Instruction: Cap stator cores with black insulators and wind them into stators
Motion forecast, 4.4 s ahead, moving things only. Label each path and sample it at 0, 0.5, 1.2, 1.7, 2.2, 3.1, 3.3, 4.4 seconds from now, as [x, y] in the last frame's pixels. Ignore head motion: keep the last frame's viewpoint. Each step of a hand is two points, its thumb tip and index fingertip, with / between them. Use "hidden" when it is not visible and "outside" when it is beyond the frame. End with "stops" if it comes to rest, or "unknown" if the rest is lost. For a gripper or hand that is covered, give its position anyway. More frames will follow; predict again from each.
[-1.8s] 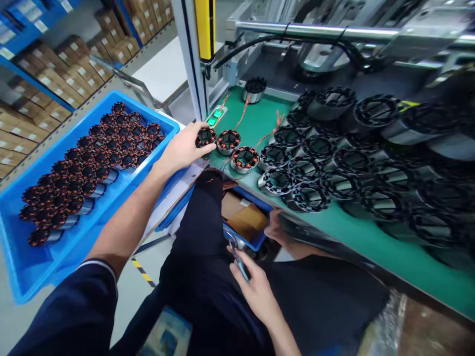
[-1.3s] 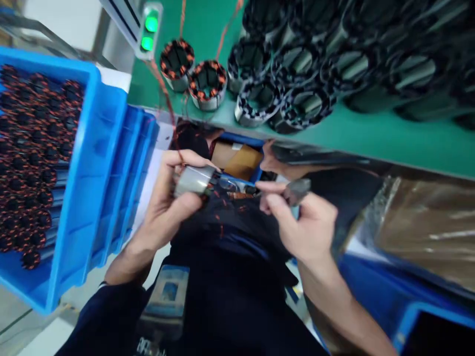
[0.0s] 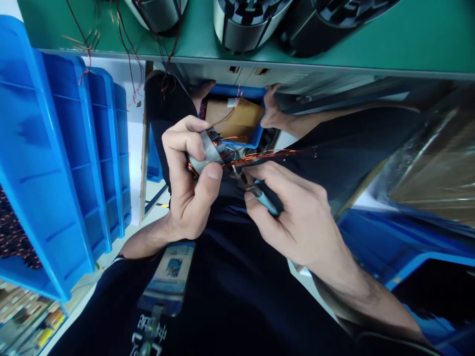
blue-handled wire cutters: [256, 190] [253, 192] [235, 157] [227, 121] [254, 152] [253, 169] [251, 165] [248, 165]
copper-wound stator: [206, 151] [199, 154] [208, 144] [211, 115] [225, 155] stops
left hand: [211, 169]/[208, 137] [211, 173]/[200, 155] [217, 147]/[208, 145] [221, 113]/[215, 112] [225, 169]/[210, 131] [226, 155]/[222, 143] [217, 146]/[216, 143] [224, 144]/[212, 150]
right hand: [249, 193]/[233, 186] [246, 195]/[228, 188] [222, 161]/[223, 167] [221, 108]/[222, 129] [226, 169]/[228, 164] [243, 169]/[228, 155] [244, 168]/[229, 150] [243, 168]/[230, 138]

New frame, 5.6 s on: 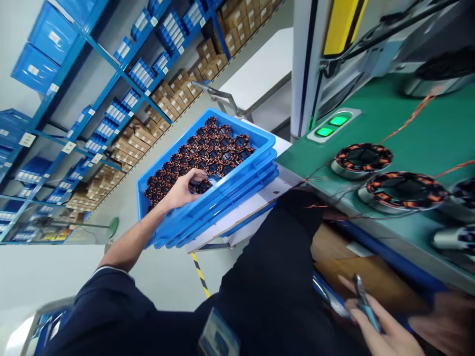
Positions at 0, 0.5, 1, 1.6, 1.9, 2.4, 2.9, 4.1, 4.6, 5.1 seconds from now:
blue-handled wire cutters: [364, 302] [358, 304] outside outside outside outside outside [394, 351] [360, 279] [417, 328]
copper-wound stator: [200, 184] [190, 182] [190, 182] hidden hidden hidden hidden hidden hidden hidden
copper-wound stator: [405, 194] [405, 194] [385, 191] outside outside [415, 339] [372, 292] hidden [338, 257] [359, 293]
left hand: [207, 197]/[204, 177] [209, 189]/[201, 174] [396, 217]/[384, 206] outside/[419, 336] outside [421, 347]/[373, 304] [386, 307]/[352, 275] unknown
right hand: [344, 296]/[338, 284] [347, 297]/[339, 281] outside/[406, 335] [456, 340]/[441, 349] [431, 335]/outside [474, 355]/outside outside/[377, 334] [379, 346]/[360, 317] [359, 268]/[343, 280] [376, 315]/[362, 311]

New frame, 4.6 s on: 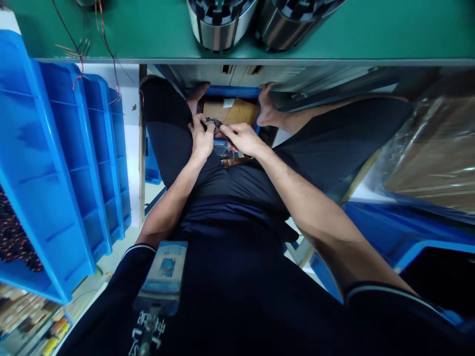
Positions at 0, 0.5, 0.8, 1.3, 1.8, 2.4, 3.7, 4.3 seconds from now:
blue-handled wire cutters: [221, 129] [240, 134] [243, 144] [242, 157] [234, 145] [241, 148] [241, 150] [242, 146]
copper-wound stator: [210, 126] [217, 142] [222, 142] [220, 141] [216, 138] [220, 138] stops
left hand: [210, 123]/[204, 123] [226, 156]/[208, 126] [216, 136]/[220, 129] [223, 141]/[216, 128] [220, 130]/[207, 125] [220, 125]/[212, 127] [223, 128]/[214, 131] [223, 131]/[209, 134]
right hand: [215, 123]/[218, 139] [222, 150]/[225, 151] [223, 160]/[224, 158] [239, 163]/[225, 137] [232, 150]/[222, 140] [239, 155]/[227, 130] [239, 156]/[227, 134] [241, 153]/[229, 127]

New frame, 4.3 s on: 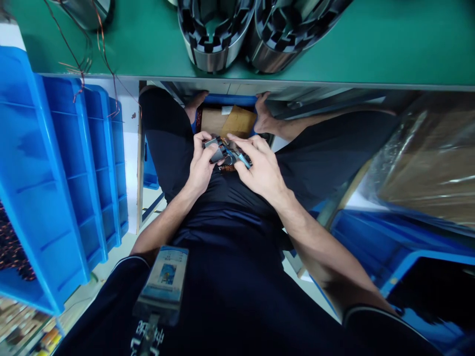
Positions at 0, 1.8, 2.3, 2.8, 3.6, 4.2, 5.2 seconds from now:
blue-handled wire cutters: [239, 154] [230, 149] [223, 147] [243, 154] [280, 163] [234, 178] [224, 136]
copper-wound stator: [216, 150] outside outside outside hidden hidden hidden
copper-wound stator: [88, 10] [88, 10] [88, 10] outside [205, 171] [194, 148] [209, 128]
left hand: [220, 140]/[207, 142] [50, 214]/[45, 205] outside/[6, 200] outside [200, 182]/[194, 173] [195, 161]/[190, 149] [211, 128]/[207, 125]
right hand: [238, 161]/[226, 136] [221, 160]/[221, 150] [213, 156]/[216, 152] [228, 157]/[227, 150] [219, 159]/[223, 173] [233, 186]/[219, 179] [214, 130]/[222, 148]

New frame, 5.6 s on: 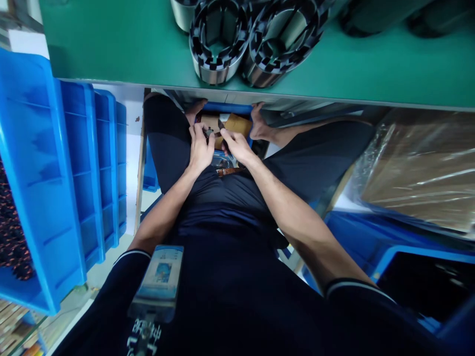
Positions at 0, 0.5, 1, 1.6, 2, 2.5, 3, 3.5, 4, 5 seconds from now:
blue-handled wire cutters: [224, 132] [233, 154] [235, 162] [231, 152] [236, 150] [243, 157] [240, 160] [236, 159] [236, 153] [230, 154]
copper-wound stator: [207, 133] [213, 155] [212, 152] [214, 146] [214, 148] [218, 151] [219, 157] [218, 158] [215, 155] [218, 159]
left hand: [213, 133]/[209, 130] [207, 139]/[213, 141] [216, 146]/[211, 138] [218, 140]/[208, 133] [211, 134]/[209, 136] [219, 135]/[212, 138] [219, 142]/[215, 144] [218, 146]/[212, 146] [214, 144]/[207, 144] [211, 144]/[209, 149]
right hand: [216, 127]/[215, 142] [215, 161]/[215, 159] [232, 169]/[221, 152] [227, 156]/[221, 153] [234, 158]/[226, 142] [237, 161]/[228, 136] [237, 164]/[225, 142] [232, 162]/[220, 148] [234, 161]/[224, 141] [228, 159]/[219, 147]

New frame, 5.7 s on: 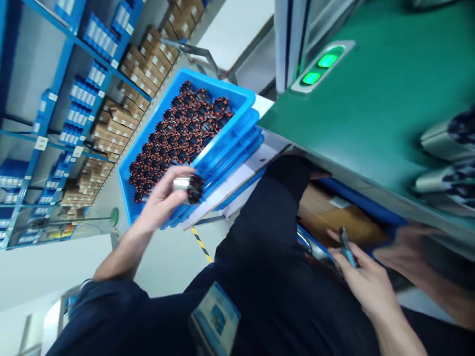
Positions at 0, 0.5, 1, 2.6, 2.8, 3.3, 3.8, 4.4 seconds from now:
blue-handled wire cutters: [347, 249] [330, 242] [337, 222] hidden hidden hidden hidden hidden
copper-wound stator: [189, 188] [177, 176] [177, 177] hidden hidden hidden hidden hidden
left hand: [193, 192]/[195, 176] [174, 188]/[183, 177] [186, 181]/[189, 171] [275, 305]/[296, 320] outside unknown
right hand: [331, 246]/[322, 236] [314, 242]/[315, 235] [304, 228]/[321, 195] unknown

